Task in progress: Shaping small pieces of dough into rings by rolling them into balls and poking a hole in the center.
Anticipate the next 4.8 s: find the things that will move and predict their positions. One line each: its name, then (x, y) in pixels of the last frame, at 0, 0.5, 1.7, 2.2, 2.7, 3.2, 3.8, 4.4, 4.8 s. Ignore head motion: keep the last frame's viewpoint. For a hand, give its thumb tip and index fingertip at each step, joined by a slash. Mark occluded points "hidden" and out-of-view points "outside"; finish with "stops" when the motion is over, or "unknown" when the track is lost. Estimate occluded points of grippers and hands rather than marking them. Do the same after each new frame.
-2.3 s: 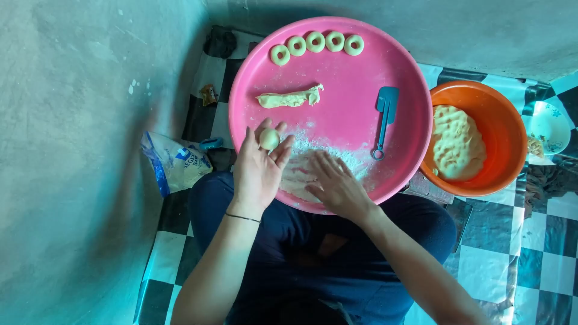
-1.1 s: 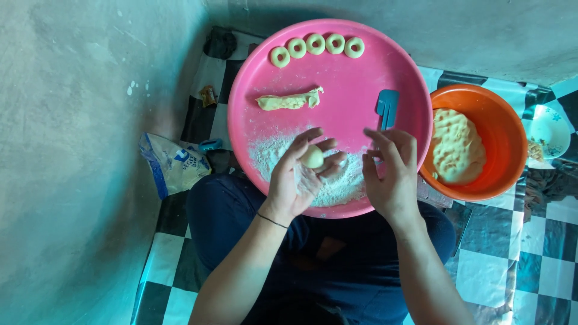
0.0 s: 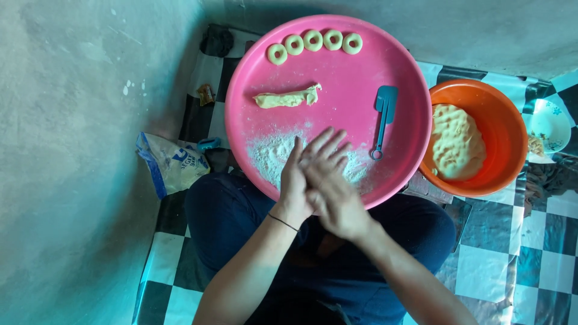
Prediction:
left hand: (294, 137)/(330, 125) (331, 156)/(369, 162) (267, 122)/(291, 117) (269, 124)/(301, 117) (283, 132)/(327, 120) (302, 136)/(345, 137) (301, 133)/(334, 133) (302, 143)/(330, 128) (306, 138)/(334, 135)
right hand: (306, 192)/(300, 163) (312, 180)/(310, 143) (309, 199)/(305, 183) (311, 197)/(300, 175) (288, 215)/(283, 179) (322, 167)/(324, 138) (310, 179)/(308, 156) stops

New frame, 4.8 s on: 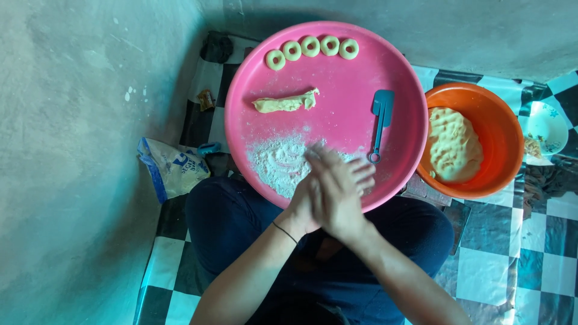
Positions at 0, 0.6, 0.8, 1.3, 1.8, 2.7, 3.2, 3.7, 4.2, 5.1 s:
small piece of dough: hidden hidden hidden hidden hidden hidden hidden (329, 156) (320, 164) (312, 174)
left hand: (306, 141)/(334, 138) (312, 144)/(335, 139) (304, 143)/(330, 141) (315, 156)/(351, 154) (328, 166)/(354, 154) (314, 151)/(338, 148) (300, 142)/(336, 138) (314, 144)/(333, 135) (290, 139)/(332, 129) (294, 138)/(330, 128)
right hand: (312, 183)/(307, 155) (318, 178)/(319, 148) (313, 180)/(312, 153) (292, 204)/(285, 178) (323, 170)/(321, 141) (313, 171)/(314, 144) (308, 191)/(302, 167) (369, 154)/(368, 133) (321, 166)/(320, 142) (320, 183)/(322, 153)

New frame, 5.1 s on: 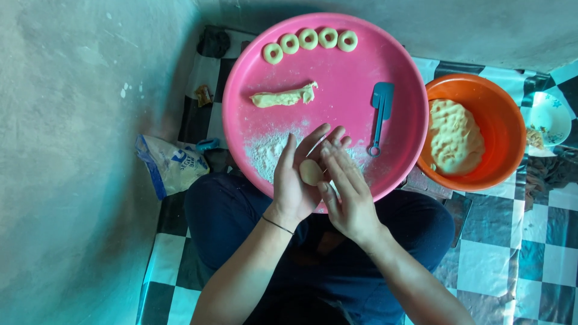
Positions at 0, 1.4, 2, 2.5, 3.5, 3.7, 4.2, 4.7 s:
small piece of dough: (311, 172) (333, 172) (324, 172) (325, 170) (321, 163) (326, 162) (328, 173) (327, 173)
left hand: (292, 135)/(328, 125) (321, 153)/(341, 138) (333, 178)/(327, 161) (327, 172)/(322, 159) (316, 170)/(311, 156) (324, 181)/(332, 163) (325, 181)/(325, 157) (313, 175)/(313, 160)
right hand: (319, 181)/(321, 150) (323, 180)/(332, 155) (329, 179)/(328, 160) (330, 182)/(332, 165) (329, 169)/(330, 160) (324, 173)/(332, 158) (344, 173)/(338, 162) (343, 179)/(343, 167)

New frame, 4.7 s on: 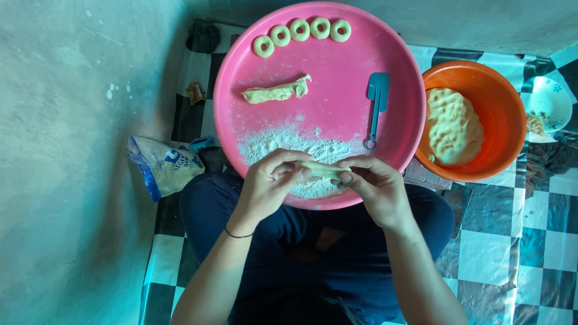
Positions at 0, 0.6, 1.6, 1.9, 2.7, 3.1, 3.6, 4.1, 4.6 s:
small piece of dough: (324, 170) (333, 161) (322, 176) (324, 174) (332, 160) (318, 175) (323, 173) (289, 186) hidden
left hand: (309, 173)/(309, 157) (326, 180)/(336, 159) (323, 180)/(322, 166) (318, 178)/(320, 162) (327, 183)/(329, 159) (321, 178)/(321, 159) (305, 167)/(309, 152) (280, 149)/(294, 169) (247, 167)/(292, 138)
right hand: (341, 175)/(341, 163) (330, 174)/(346, 159) (331, 182)/(330, 169) (337, 177)/(336, 167) (331, 172)/(341, 158) (327, 188)/(327, 169) (341, 183)/(344, 171) (298, 212)/(288, 211) (257, 266)/(252, 200)

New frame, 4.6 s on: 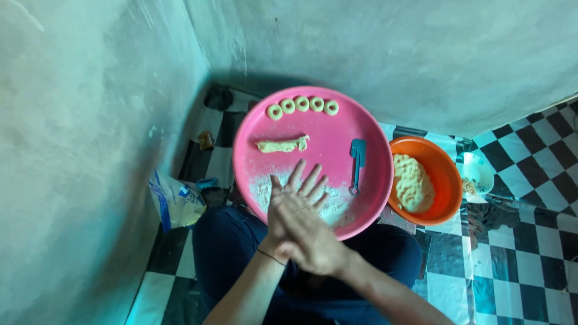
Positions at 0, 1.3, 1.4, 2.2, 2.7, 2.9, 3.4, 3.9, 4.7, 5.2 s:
small piece of dough: hidden hidden hidden hidden hidden hidden (345, 166) (336, 170) (335, 180) (331, 171)
left hand: (270, 179)/(305, 160) (302, 184)/(343, 181) (304, 191)/(349, 185) (302, 158)/(341, 152) (310, 177)/(357, 169) (297, 154)/(336, 156) (333, 163)/(347, 132) (338, 179)/(336, 156) (337, 184)/(336, 170) (328, 178)/(325, 167)
right hand: (279, 251)/(277, 200) (289, 249)/(289, 205) (312, 213)/(324, 173) (286, 229)/(289, 186) (313, 195)/(321, 155) (308, 206)/(311, 170) (335, 178)/(349, 149) (340, 182)/(344, 157) (335, 191)/(336, 174) (336, 183)/(336, 168)

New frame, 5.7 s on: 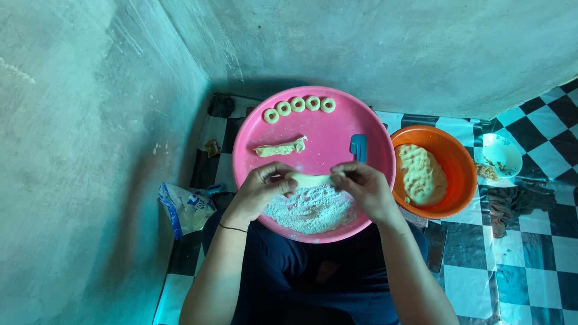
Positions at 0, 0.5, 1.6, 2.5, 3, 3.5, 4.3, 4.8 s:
small piece of dough: (312, 181) (326, 172) (313, 171) (314, 180) (310, 185) (320, 175) (317, 186) (321, 172)
left hand: (299, 180)/(299, 173) (321, 194)/(324, 173) (317, 187)/(308, 168) (311, 184)/(309, 173) (298, 182)/(292, 170) (323, 195)/(327, 176) (303, 189)/(304, 179) (316, 187)/(317, 170)
right hand: (335, 177)/(334, 169) (322, 180)/(323, 166) (314, 186)/(323, 172) (324, 188)/(324, 179) (325, 193)/(328, 184) (320, 183)/(330, 172) (339, 187)/(341, 180) (325, 185)/(329, 170)

